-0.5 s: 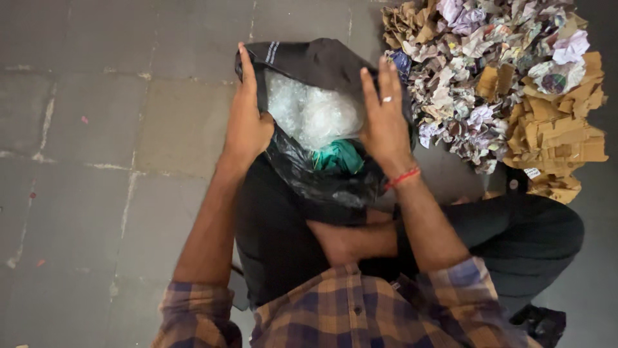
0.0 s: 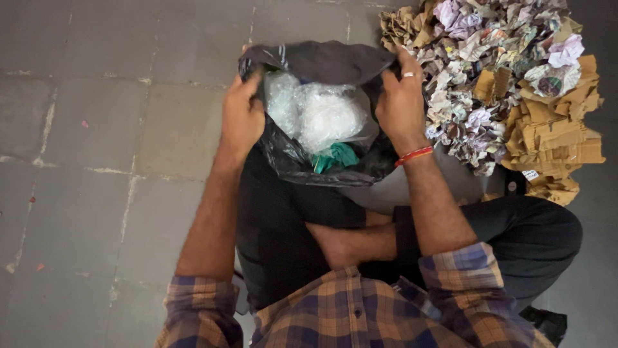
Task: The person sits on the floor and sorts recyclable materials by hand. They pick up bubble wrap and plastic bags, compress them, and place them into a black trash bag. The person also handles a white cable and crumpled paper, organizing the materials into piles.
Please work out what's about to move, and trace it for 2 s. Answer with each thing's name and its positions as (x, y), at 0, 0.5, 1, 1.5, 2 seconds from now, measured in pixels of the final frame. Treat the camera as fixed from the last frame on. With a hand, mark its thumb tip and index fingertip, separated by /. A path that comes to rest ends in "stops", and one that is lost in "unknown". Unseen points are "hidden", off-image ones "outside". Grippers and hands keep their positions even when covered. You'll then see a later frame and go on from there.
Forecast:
black trash bag filled with plastic: (319, 114) (317, 108) (317, 112) (312, 127) (313, 98)
left hand: (253, 100)/(267, 65) (262, 102)/(242, 46) (252, 111)/(241, 54) (332, 203)/(310, 138) (259, 96)/(263, 75)
right hand: (388, 90)/(383, 74) (388, 103)/(395, 51) (395, 106)/(395, 59) (330, 157)/(321, 138) (352, 181)/(345, 157)

